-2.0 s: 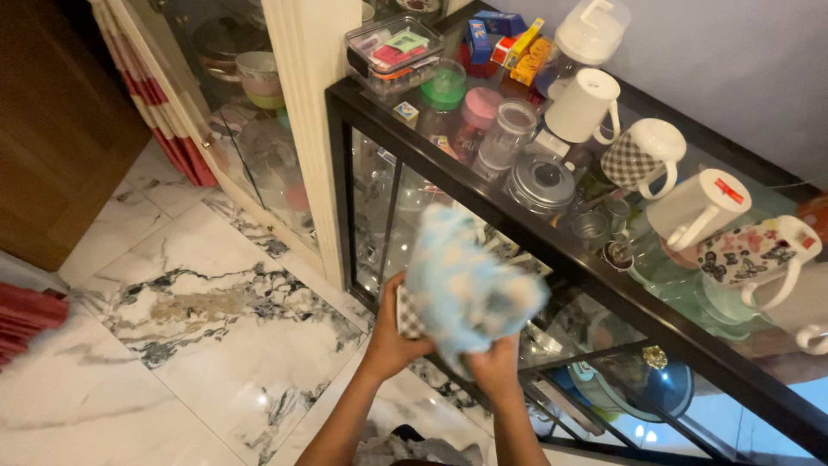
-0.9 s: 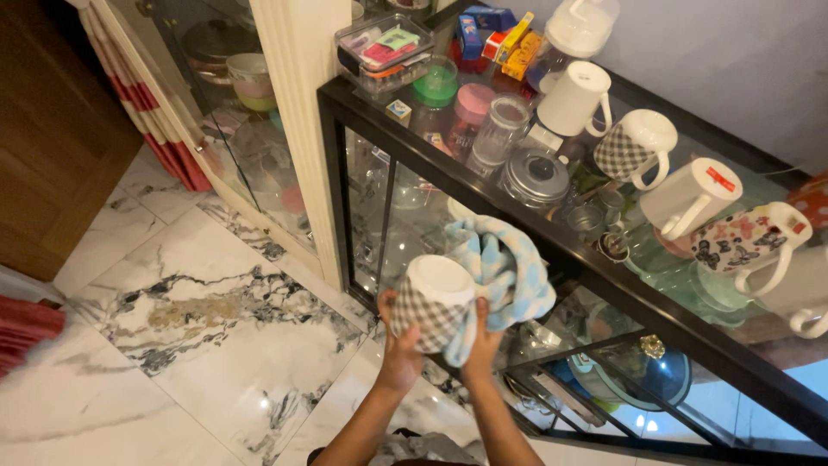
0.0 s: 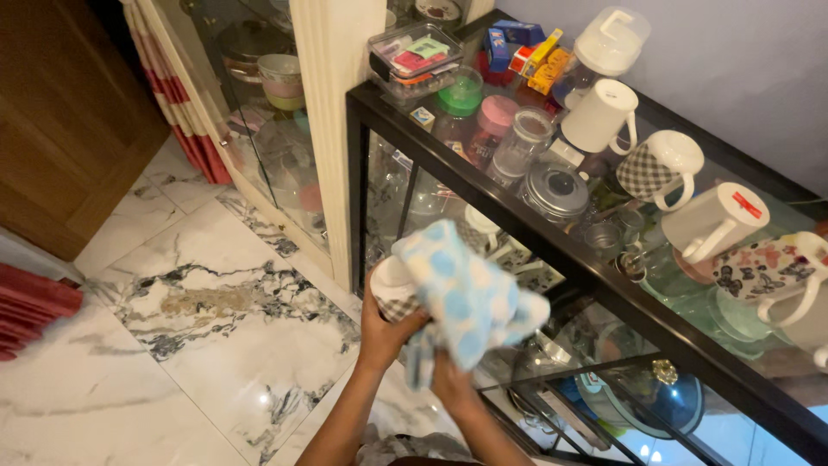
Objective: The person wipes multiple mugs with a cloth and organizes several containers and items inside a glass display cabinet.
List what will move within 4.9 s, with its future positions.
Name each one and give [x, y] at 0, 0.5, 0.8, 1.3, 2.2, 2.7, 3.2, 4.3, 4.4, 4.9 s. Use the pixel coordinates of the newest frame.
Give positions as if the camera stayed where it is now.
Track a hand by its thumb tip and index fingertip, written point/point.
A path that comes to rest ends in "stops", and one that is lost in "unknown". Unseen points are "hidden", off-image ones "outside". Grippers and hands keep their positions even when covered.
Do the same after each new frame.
checkered mug: [396, 290] [373, 281] [367, 277] [412, 314] [473, 413] outside outside [479, 270] [482, 264] [561, 272]
blue polka dot cloth: [463, 298] [441, 290] [430, 318] [482, 280] [526, 365] outside outside [639, 176] [591, 153] [575, 167]
left hand: [428, 307]/[399, 262] [393, 291]/[368, 262] [390, 295]/[356, 263] [425, 345]/[404, 271] [465, 391]/[489, 348] [497, 454]/[506, 421] outside/[532, 465] [468, 267]/[461, 244] [474, 264]/[469, 236] [558, 302]/[559, 241]
right hand: [442, 323]/[449, 304] [418, 330]/[426, 311] [399, 339]/[404, 316] [479, 300]/[481, 283] [530, 375]/[530, 355] outside/[566, 452] outside [604, 191]/[615, 177] [577, 165]/[587, 156] [618, 276]/[606, 285]

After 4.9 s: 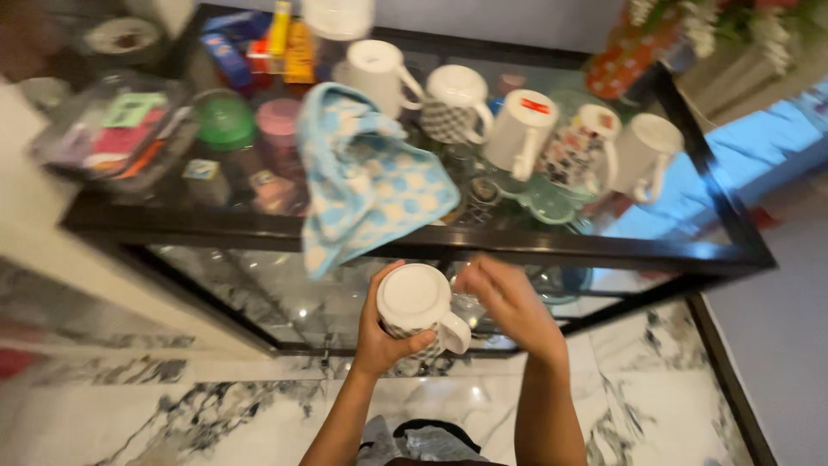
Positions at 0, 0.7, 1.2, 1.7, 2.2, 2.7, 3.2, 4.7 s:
checkered mug: [417, 311] [601, 318] [616, 262] [603, 248] [599, 244] [603, 259] stops
white mug with pink motif: [644, 154] [644, 154] [644, 154] [644, 154] [644, 154] [644, 154] [634, 155] [277, 400]
left hand: [433, 334]/[400, 265] [606, 349]/[589, 287] [606, 313]/[581, 288] [601, 309]/[573, 277] [597, 314]/[561, 271] [609, 328]/[576, 276] [575, 305]/[563, 273] [315, 437]/[229, 384]
right hand: [466, 274]/[462, 284] [619, 351]/[609, 367] [619, 301]/[608, 307] [607, 277]/[607, 268] [596, 279]/[596, 263] [626, 297]/[622, 295] [649, 173]/[661, 166] [300, 202]/[337, 121]

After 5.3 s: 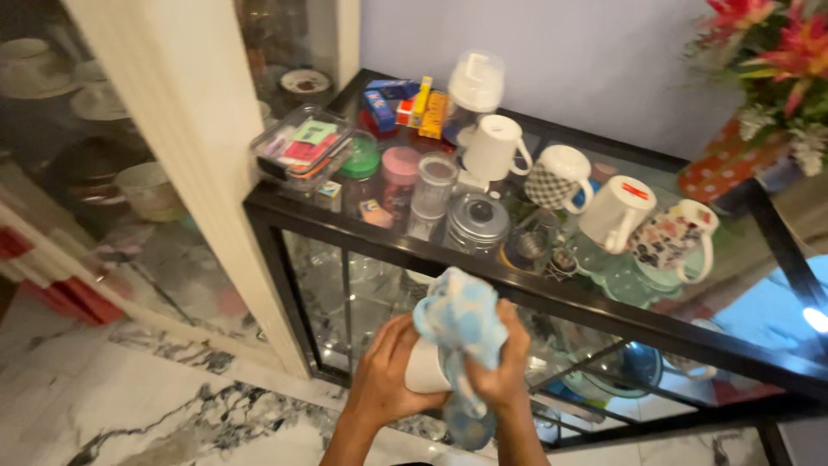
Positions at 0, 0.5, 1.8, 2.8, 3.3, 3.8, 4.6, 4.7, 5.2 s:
blue polka dot cloth: [462, 337] [472, 345] [524, 362] [612, 438] outside outside outside outside outside
white mug with pink motif: [427, 366] [438, 374] [470, 352] [566, 437] outside outside outside outside outside
left hand: [438, 389]/[417, 320] [469, 400]/[457, 327] [477, 379]/[448, 310] [553, 442]/[559, 408] outside outside outside outside outside
right hand: [460, 355]/[472, 321] [489, 367]/[511, 333] [507, 368]/[521, 353] outside/[625, 428] outside outside outside outside outside

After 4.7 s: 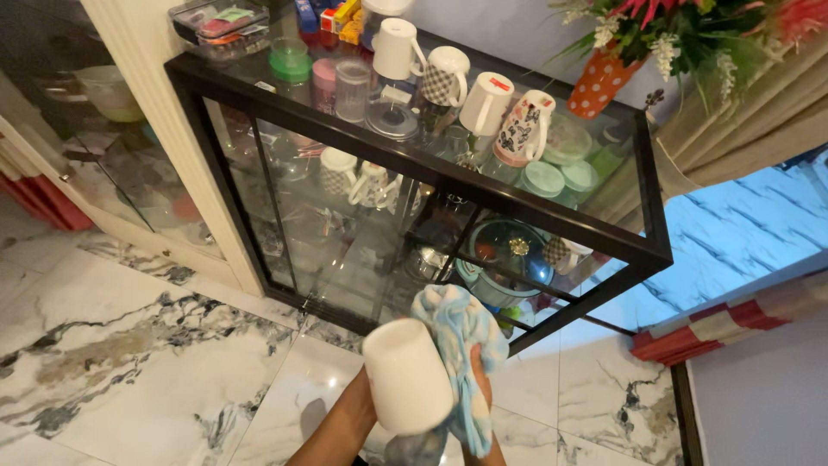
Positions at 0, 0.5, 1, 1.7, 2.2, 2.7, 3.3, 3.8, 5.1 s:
blue polka dot cloth: [463, 347] [438, 397] [427, 438] [462, 371] [464, 344] [371, 258] [317, 100] stops
white mug with pink motif: [408, 377] [406, 343] [428, 355] [422, 343] [416, 358] [296, 257] [300, 227] [400, 266] [526, 239]
left hand: [425, 338]/[434, 354] [402, 318]/[413, 331] [406, 305]/[411, 327] [418, 301]/[414, 314] [392, 291]/[387, 320] [300, 229]/[304, 250] [275, 197]/[282, 206] [384, 236]/[384, 254] [510, 260]/[510, 261]
right hand: [474, 352]/[452, 344] [414, 393]/[421, 368] [444, 385]/[448, 361] [455, 372]/[462, 347] [467, 342]/[464, 333] [369, 233]/[369, 219] [324, 96]/[334, 78] [422, 255]/[428, 256] [525, 239]/[544, 224]

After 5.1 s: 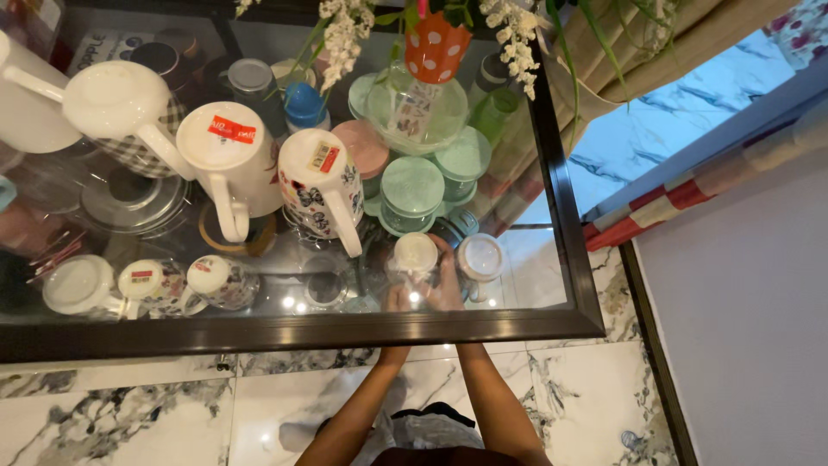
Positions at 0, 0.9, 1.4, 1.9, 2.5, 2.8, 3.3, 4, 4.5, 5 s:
checkered mug: [480, 260] [483, 255] [459, 266] stops
blue polka dot cloth: [6, 194] [6, 194] [6, 194] [6, 194] [6, 194] [6, 194] outside [245, 445] outside outside
butterfly print mug: [321, 185] [321, 185] [321, 185] [338, 221] [23, 432] outside outside outside outside outside
left hand: [403, 293]/[406, 286] [422, 300]/[417, 288] [353, 349]/[369, 328] [183, 428]/[214, 409] outside outside outside outside outside outside
right hand: [409, 273]/[429, 237] [459, 280]/[474, 259] [382, 271]/[397, 254] [329, 282]/[338, 279] outside outside outside outside outside outside

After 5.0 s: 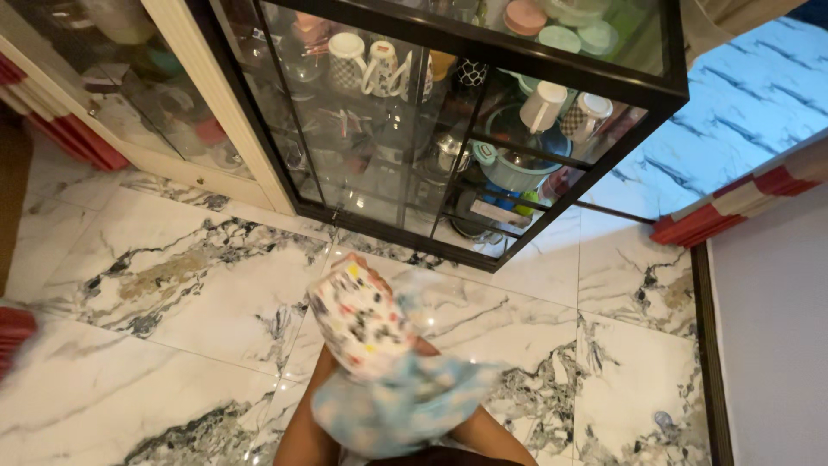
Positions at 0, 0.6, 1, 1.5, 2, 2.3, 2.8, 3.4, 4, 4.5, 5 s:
blue polka dot cloth: [399, 401] [392, 379] [478, 319] [399, 393] [443, 362] [462, 286] [476, 298] [483, 275] [486, 241] [536, 230] [559, 216]
butterfly print mug: [360, 317] [370, 283] [376, 288] [441, 329] [414, 287] [435, 311] [470, 352] [476, 207] [517, 156] [520, 129] [507, 108]
left hand: [360, 270]/[367, 287] [315, 260]/[343, 272] [330, 259]/[351, 262] [409, 269]/[413, 301] [372, 243]/[384, 273] [419, 267]/[415, 282] [464, 278]/[452, 299] [433, 190]/[455, 193] [483, 141]/[477, 161] [504, 121]/[503, 135] [506, 137]/[499, 135]
right hand: [402, 371]/[378, 354] [413, 345]/[393, 326] [484, 326]/[480, 301] [436, 342]/[424, 326] [466, 320]/[453, 310] [427, 332]/[453, 299] [519, 284]/[501, 274] [489, 253]/[518, 235] [515, 190]/[508, 186] [563, 190]/[550, 190] [581, 177]/[566, 180]

